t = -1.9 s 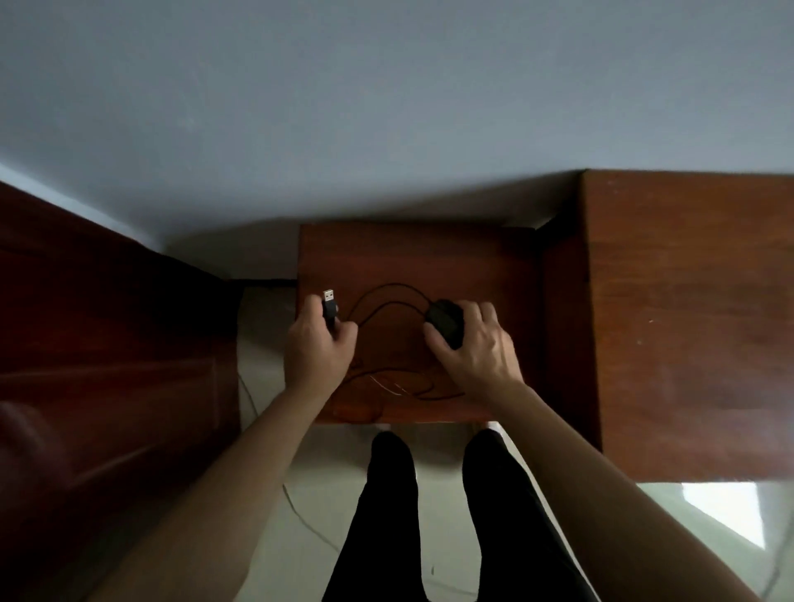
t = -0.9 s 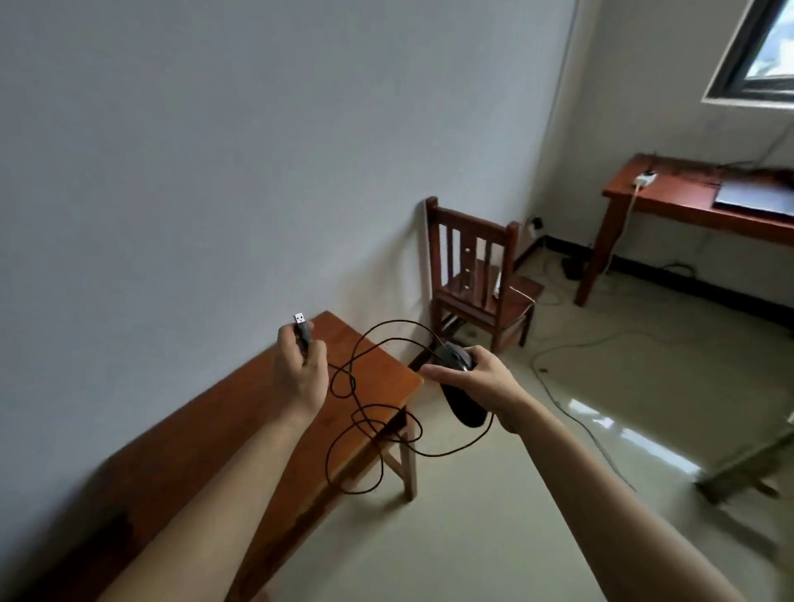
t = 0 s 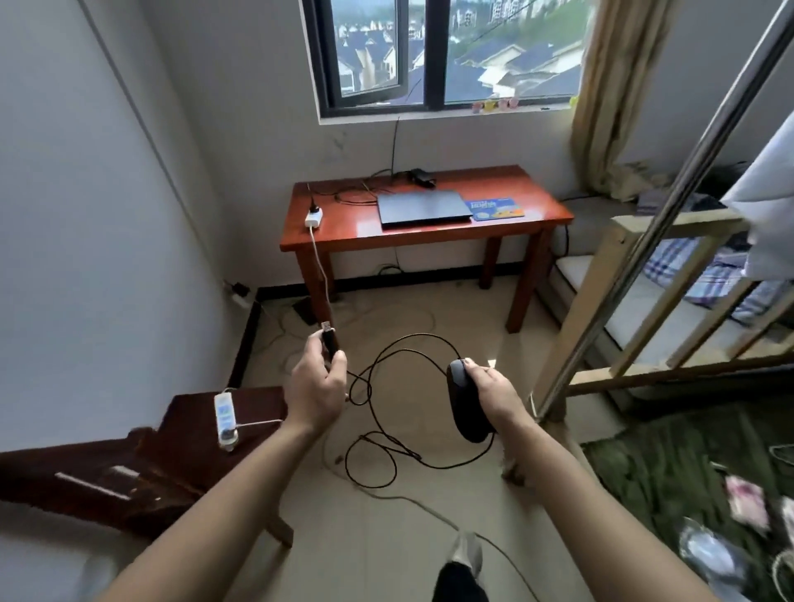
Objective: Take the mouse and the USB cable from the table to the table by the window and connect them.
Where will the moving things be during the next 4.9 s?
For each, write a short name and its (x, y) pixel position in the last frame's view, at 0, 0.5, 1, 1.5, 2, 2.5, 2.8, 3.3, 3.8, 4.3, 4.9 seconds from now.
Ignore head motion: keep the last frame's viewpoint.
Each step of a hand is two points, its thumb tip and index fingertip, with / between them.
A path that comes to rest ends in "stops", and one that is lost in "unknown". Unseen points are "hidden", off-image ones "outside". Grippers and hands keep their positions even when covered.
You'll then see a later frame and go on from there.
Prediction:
black wired mouse: (468, 401) (465, 255) (481, 185) (516, 181) (517, 133) (505, 203) (492, 207) stops
black USB cable with plug: (329, 339) (375, 207) (391, 154) (417, 147) (449, 108) (446, 188) (439, 199) (435, 200) (422, 178) (380, 167) (356, 204)
left hand: (339, 348)/(339, 336) (381, 211)/(378, 205) (392, 156)/(391, 152) (419, 147)/(417, 145) (453, 107)/(452, 114) (448, 186)/(445, 192) (438, 197)/(437, 200) (440, 196)/(430, 201) (420, 173)/(421, 175) (372, 164)/(370, 159) (348, 203)/(346, 198)
right hand: (462, 357)/(457, 374) (467, 224)/(461, 243) (469, 165)/(476, 177) (510, 159)/(514, 174) (512, 117)/(515, 125) (495, 192)/(508, 195) (487, 201)/(500, 195) (484, 203)/(497, 201) (469, 189)/(470, 189) (421, 198)/(418, 192) (379, 203)/(387, 196)

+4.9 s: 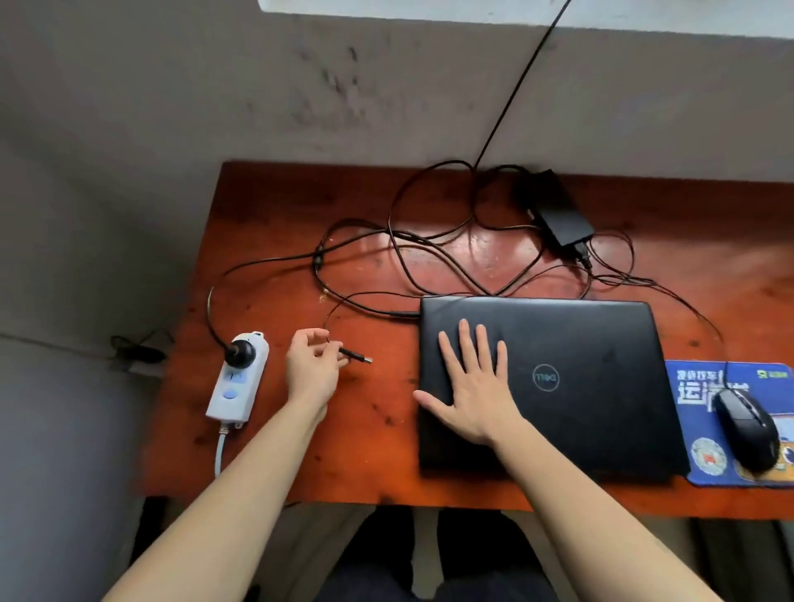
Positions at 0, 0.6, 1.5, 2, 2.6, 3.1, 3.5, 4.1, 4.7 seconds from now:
black USB cable with plug: (354, 355) (391, 372) (420, 408) (419, 408) (421, 413) (416, 396) (414, 395) (414, 388) (415, 388)
left hand: (333, 345)/(328, 336) (372, 391)/(372, 364) (404, 412)/(408, 401) (398, 412)/(401, 400) (403, 417)/(405, 406) (399, 388)/(403, 387) (400, 393)/(397, 386) (403, 393)/(405, 381) (405, 394)/(397, 384)
right hand: (419, 387)/(446, 330) (450, 386)/(450, 350) stops

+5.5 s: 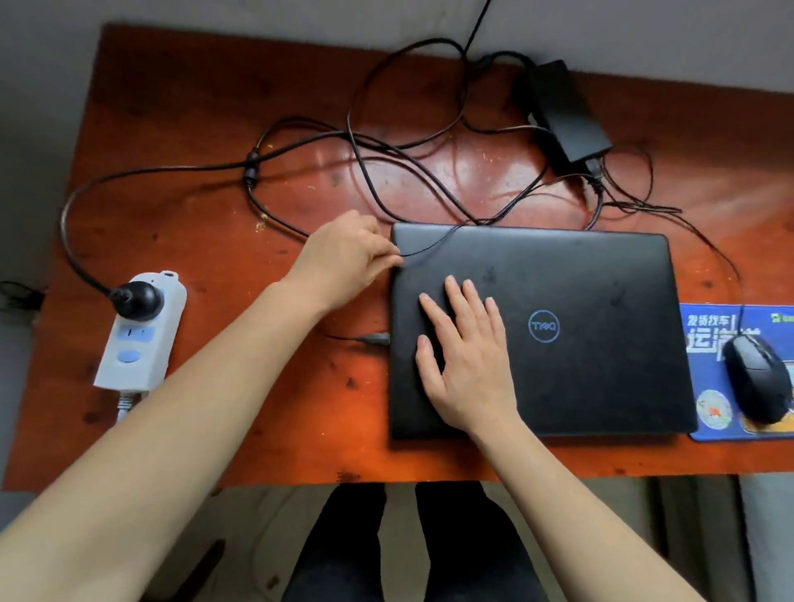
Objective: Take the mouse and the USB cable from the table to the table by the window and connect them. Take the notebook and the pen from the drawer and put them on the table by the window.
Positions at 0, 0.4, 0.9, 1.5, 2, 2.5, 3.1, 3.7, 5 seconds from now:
left hand: (400, 256)/(393, 247) (305, 204)/(312, 191) (319, 248)/(303, 210) (466, 345)/(429, 318) outside unknown
right hand: (427, 336)/(431, 294) (428, 336)/(432, 293) (424, 340)/(426, 298) (591, 367)/(575, 328) (371, 541)/(341, 439) unknown

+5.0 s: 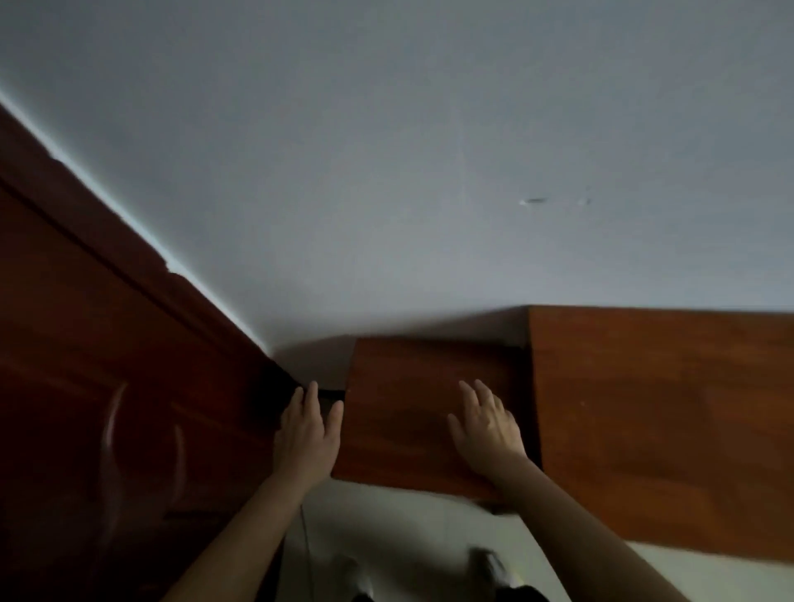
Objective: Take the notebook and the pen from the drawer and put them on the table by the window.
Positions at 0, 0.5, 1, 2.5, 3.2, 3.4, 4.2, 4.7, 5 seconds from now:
wooden drawer: hidden hidden hidden (418, 508) (419, 532) stops
gray ring-bound notebook: hidden hidden hidden hidden (409, 506) (409, 506) (409, 504) (410, 513) (404, 526)
black and silver pen: hidden hidden hidden hidden (470, 527) (470, 527) (489, 521) (472, 521) (461, 520)
left hand: (339, 401)/(312, 379) (355, 445)/(330, 431) (366, 462)/(359, 469) (368, 491)/(361, 497) (368, 554)/(358, 543) (370, 554)/(363, 548) (390, 512)/(360, 496) (372, 495)/(366, 510) (359, 513)/(364, 548)
right hand: (449, 413)/(464, 380) (428, 512)/(456, 500) (445, 495)/(483, 488) (461, 509)/(498, 519) (454, 585)/(455, 577) (461, 578)/(464, 574) (444, 520)/(480, 529) (462, 499)/(466, 513) (445, 522)/(457, 537)

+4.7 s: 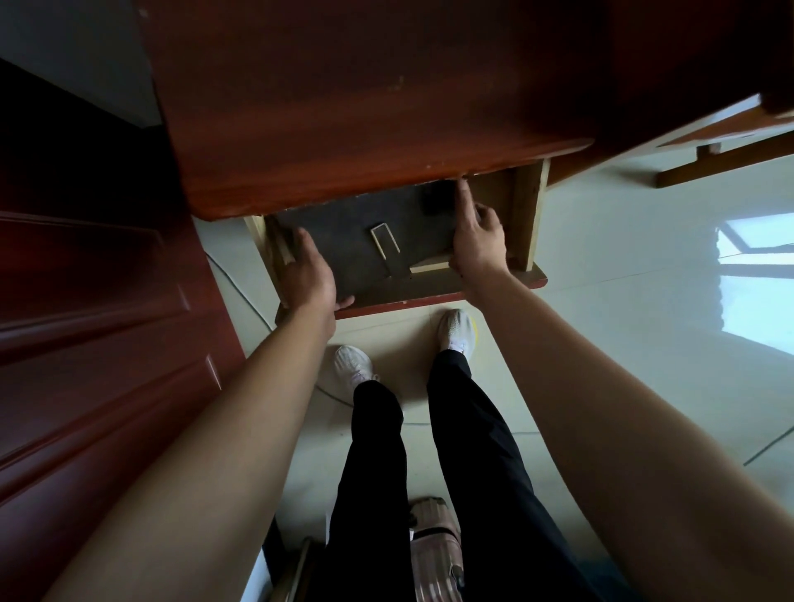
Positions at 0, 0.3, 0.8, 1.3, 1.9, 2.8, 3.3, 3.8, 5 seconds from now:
wooden drawer: (399, 252) (399, 252) (399, 252) (399, 252) (405, 245) (413, 230) (413, 204) (423, 194) hidden
gray ring-bound notebook: (375, 236) (371, 255) (409, 311) (495, 343) (539, 356) (548, 358) (543, 352) (540, 359) hidden
black and silver pen: (474, 214) (460, 217) (510, 289) hidden hidden (630, 286) (606, 266) (617, 265) hidden
left hand: (300, 231)/(303, 258) (287, 263)/(318, 307) (315, 292)/(323, 330) (360, 323)/(387, 353) (362, 297)/(371, 293) (370, 269)/(374, 269) (383, 210)/(384, 199) (389, 190)/(375, 190) unknown
right hand: (460, 180)/(464, 206) (440, 225)/(456, 243) (478, 299)/(470, 310) (585, 349)/(535, 351) (641, 366)/(575, 343) (658, 303)/(587, 340) (634, 282)/(578, 330) (614, 278)/(571, 311) unknown

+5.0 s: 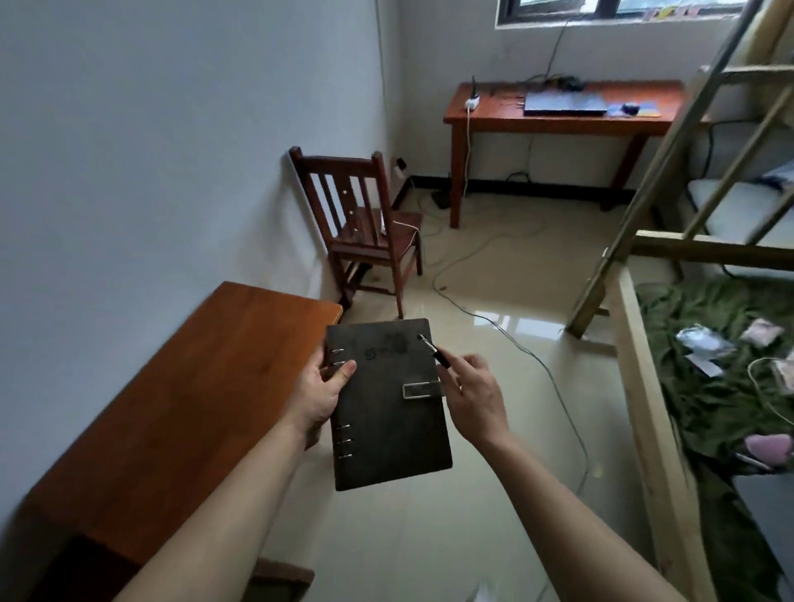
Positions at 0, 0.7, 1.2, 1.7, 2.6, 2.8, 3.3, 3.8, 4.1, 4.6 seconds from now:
gray ring-bound notebook: (387, 401) (445, 224) (507, 163) (541, 113) (622, 81) (638, 74) (651, 85) stops
black and silver pen: (437, 354) (490, 205) (554, 155) (584, 105) (654, 84) (670, 75) (679, 86) (668, 93) (666, 96) (664, 89)
left hand: (354, 364)/(346, 339) (428, 200)/(415, 181) (499, 142)/(493, 132) (531, 94)/(523, 90) (615, 64)/(604, 64) (627, 60)/(615, 60) (638, 77)/(632, 83) (636, 86)/(635, 89) (642, 94)/(629, 95) (636, 87)/(628, 86)
right hand: (440, 367)/(434, 348) (489, 211)/(489, 201) (552, 160)/(556, 154) (583, 105)/(582, 107) (650, 83)/(648, 90) (664, 77)/(662, 79) (671, 89)/(672, 90) (665, 97)/(664, 97) (665, 95)/(662, 102) (668, 89)/(665, 93)

